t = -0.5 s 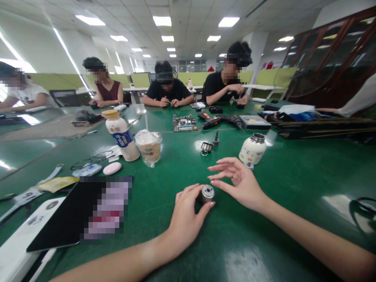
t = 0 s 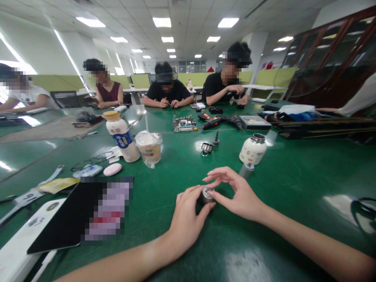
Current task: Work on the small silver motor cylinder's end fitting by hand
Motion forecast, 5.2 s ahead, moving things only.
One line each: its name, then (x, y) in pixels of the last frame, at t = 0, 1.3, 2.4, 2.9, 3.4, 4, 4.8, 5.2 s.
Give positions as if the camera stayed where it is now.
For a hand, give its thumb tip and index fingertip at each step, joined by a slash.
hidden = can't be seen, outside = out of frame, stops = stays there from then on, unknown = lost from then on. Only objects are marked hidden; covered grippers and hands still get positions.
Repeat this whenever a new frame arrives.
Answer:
right hand: (210, 193)/(209, 176) (217, 186)/(218, 176) (212, 186)/(214, 179) (209, 192)/(208, 179) (209, 194)/(209, 180) (214, 188)/(215, 178) (209, 194)/(209, 185) (209, 195)/(209, 183)

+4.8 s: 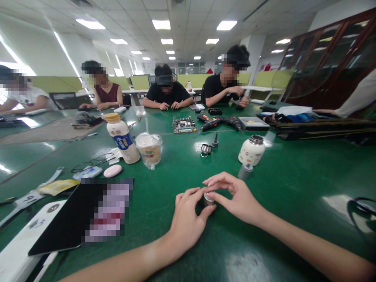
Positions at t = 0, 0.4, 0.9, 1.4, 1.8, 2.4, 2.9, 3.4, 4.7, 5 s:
left hand: (211, 206)/(211, 191) (212, 207)/(214, 192) (212, 206)/(211, 190) (212, 206)/(212, 191) (212, 206)/(211, 193) (214, 206)/(210, 195) (216, 206)/(215, 188) (209, 192)/(212, 190) (200, 193)/(202, 189) (203, 184)/(207, 181)
right hand: (208, 194)/(208, 186) (209, 195)/(208, 184) (214, 184)/(218, 169) (216, 180)/(221, 171) (210, 193)/(210, 184) (216, 190)/(212, 183) (214, 206)/(204, 187) (208, 206)/(201, 191) (208, 203)/(205, 189) (207, 203)/(204, 188)

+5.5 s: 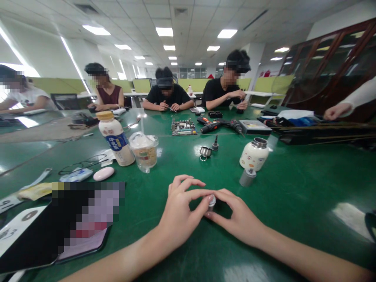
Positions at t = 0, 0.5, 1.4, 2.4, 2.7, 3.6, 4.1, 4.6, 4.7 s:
left hand: (210, 197)/(216, 194) (209, 198)/(216, 189) (201, 188)/(197, 183) (210, 197)/(213, 191) (211, 198)/(213, 186) (196, 192)/(193, 187) (212, 197)/(208, 192) (210, 199)/(217, 187) (210, 198)/(218, 187)

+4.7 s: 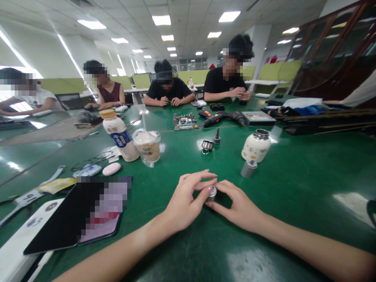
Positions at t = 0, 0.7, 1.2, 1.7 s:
left hand: (211, 188)/(218, 178) (197, 178)/(195, 174) (200, 177)/(198, 172) (211, 185)/(210, 181)

